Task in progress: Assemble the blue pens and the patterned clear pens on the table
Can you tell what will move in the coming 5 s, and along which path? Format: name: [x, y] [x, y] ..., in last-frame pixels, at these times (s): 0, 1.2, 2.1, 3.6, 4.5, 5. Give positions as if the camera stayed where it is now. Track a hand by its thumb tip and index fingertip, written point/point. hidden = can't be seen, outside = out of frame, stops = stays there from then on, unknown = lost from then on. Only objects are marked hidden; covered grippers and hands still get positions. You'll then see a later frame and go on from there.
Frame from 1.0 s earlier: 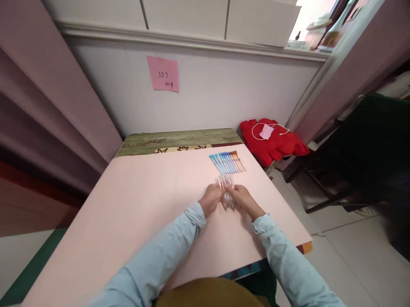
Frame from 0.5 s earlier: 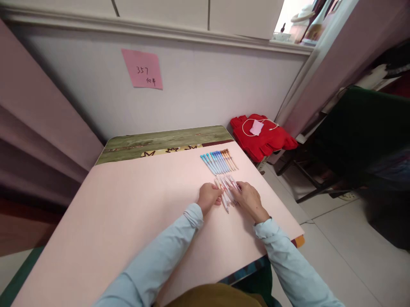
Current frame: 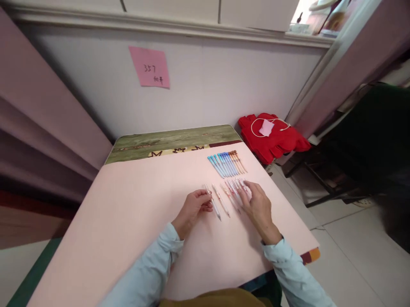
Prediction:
bunch of patterned clear pens: [234, 194] [236, 198] [236, 198] [229, 196] [201, 211] [178, 235]
patterned clear pen: [212, 203] [140, 208] [161, 208] hidden hidden hidden
left hand: [213, 196]/[211, 196] [137, 199]/[145, 199] [157, 195]/[161, 194] [231, 192]/[230, 190] [203, 208]/[203, 202] [171, 231]/[174, 223]
right hand: [239, 191]/[240, 187] [143, 210]/[146, 222] [167, 206]/[163, 223] [226, 197]/[235, 199] [199, 209]/[201, 212] [184, 227]/[190, 224]

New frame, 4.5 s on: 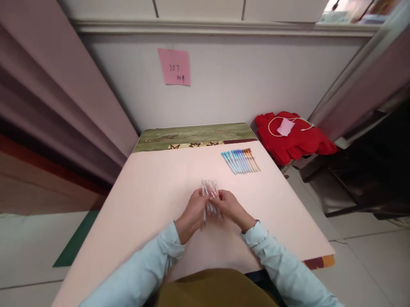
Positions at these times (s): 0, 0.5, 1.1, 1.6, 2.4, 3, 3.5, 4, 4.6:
bunch of patterned clear pens: [211, 200] [189, 219] [191, 218] [195, 220] stops
bunch of blue pens: [240, 161] [240, 161] [240, 161] [240, 161] [229, 161] [217, 164] [204, 167] [208, 168] [210, 169]
left hand: [214, 198]/[214, 192] [185, 213]/[187, 207] [183, 206]/[179, 197] [225, 158]/[222, 160] unknown
right hand: [210, 199]/[211, 202] [195, 212]/[201, 211] [202, 206]/[207, 209] [249, 155]/[255, 157] [231, 159]/[241, 158] [219, 165]/[228, 162] unknown

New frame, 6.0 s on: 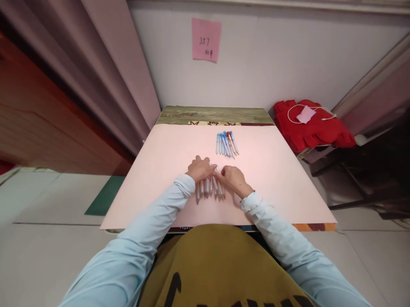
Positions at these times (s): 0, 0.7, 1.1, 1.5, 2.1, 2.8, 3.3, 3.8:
bunch of patterned clear pens: [209, 184] [206, 187] [205, 186] [204, 190] [200, 193] stops
bunch of blue pens: [226, 144] [226, 144] [226, 144] [226, 144] [224, 143] [222, 142] [220, 140] [203, 140]
left hand: [216, 166]/[210, 164] [209, 170]/[205, 167] [197, 166]/[195, 162] [207, 171]/[205, 167] [217, 140]/[214, 143] unknown
right hand: [214, 172]/[223, 176] [210, 178]/[217, 182] [217, 177]/[221, 179] [209, 181]/[215, 179] [229, 139]/[237, 137] [222, 141]/[230, 142] [219, 143]/[225, 146] [204, 144]/[210, 146]

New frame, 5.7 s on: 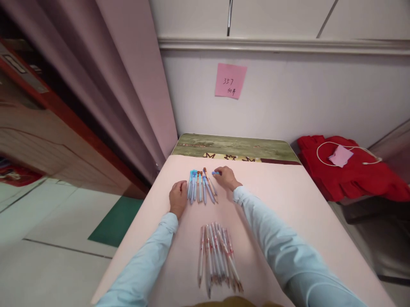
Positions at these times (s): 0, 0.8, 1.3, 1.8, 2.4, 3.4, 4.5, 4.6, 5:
left hand: [184, 184]/[187, 183] [205, 172]/[205, 173] [214, 174]/[216, 177] [217, 178]/[220, 179] [212, 183]/[214, 183] [194, 173]/[195, 172] [209, 183]/[196, 177] [211, 184]/[197, 176] [213, 186]/[201, 172]
right hand: [216, 174]/[217, 171] [218, 187]/[218, 190] [216, 193]/[214, 194] [219, 191]/[213, 195] [217, 194]/[213, 198] [222, 190]/[220, 194] [210, 192]/[207, 195] [213, 193]/[211, 195] [221, 190]/[220, 192]

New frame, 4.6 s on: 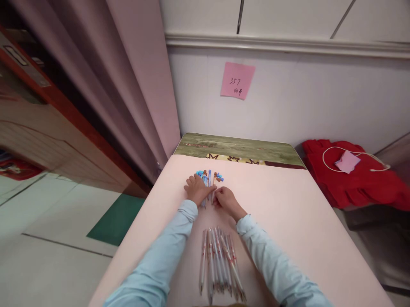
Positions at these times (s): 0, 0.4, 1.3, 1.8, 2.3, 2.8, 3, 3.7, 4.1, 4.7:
bunch of blue pens: [206, 188] [206, 186] [202, 186] [202, 186] [203, 187] [201, 187] [201, 187] [201, 187] [201, 188] [198, 192]
left hand: [215, 186]/[200, 177] [216, 189]/[204, 173] [211, 190]/[202, 179] [212, 191]/[201, 178] [211, 191]/[200, 179] [209, 190]/[199, 178] [208, 191]/[201, 179] [207, 192]/[202, 179] [208, 192]/[203, 180] [218, 196]/[217, 191]
right hand: [216, 195]/[214, 197] [224, 193]/[224, 194] [208, 176]/[205, 173] [210, 175]/[206, 172] [213, 175]/[208, 174] [221, 179]/[216, 179] [217, 183]/[213, 181] [216, 182]/[216, 182] [216, 182]/[217, 181] [222, 190]/[219, 188]

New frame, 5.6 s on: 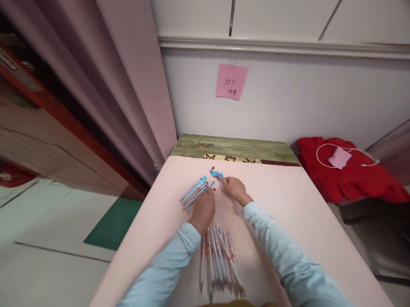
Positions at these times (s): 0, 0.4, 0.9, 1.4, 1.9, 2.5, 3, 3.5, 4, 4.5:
peach pen with brown top: hidden hidden hidden hidden [201, 193] [202, 182] [200, 188] [200, 181] [204, 183] [202, 181]
left hand: [212, 194]/[212, 195] [212, 198]/[213, 191] [205, 201]/[197, 184] [198, 193]/[193, 189] [195, 196]/[190, 200] [198, 178]/[202, 178] [198, 182]/[205, 183] [201, 178]/[202, 180] [204, 177]/[204, 181] [202, 174]/[204, 178]
right hand: [222, 176]/[225, 184] [220, 182]/[227, 173] [219, 181]/[222, 178] [208, 191]/[209, 199] [201, 190]/[199, 187] [204, 186]/[202, 184] [202, 190]/[197, 198] [204, 188]/[203, 193] [205, 183]/[204, 192] [206, 181]/[203, 191]

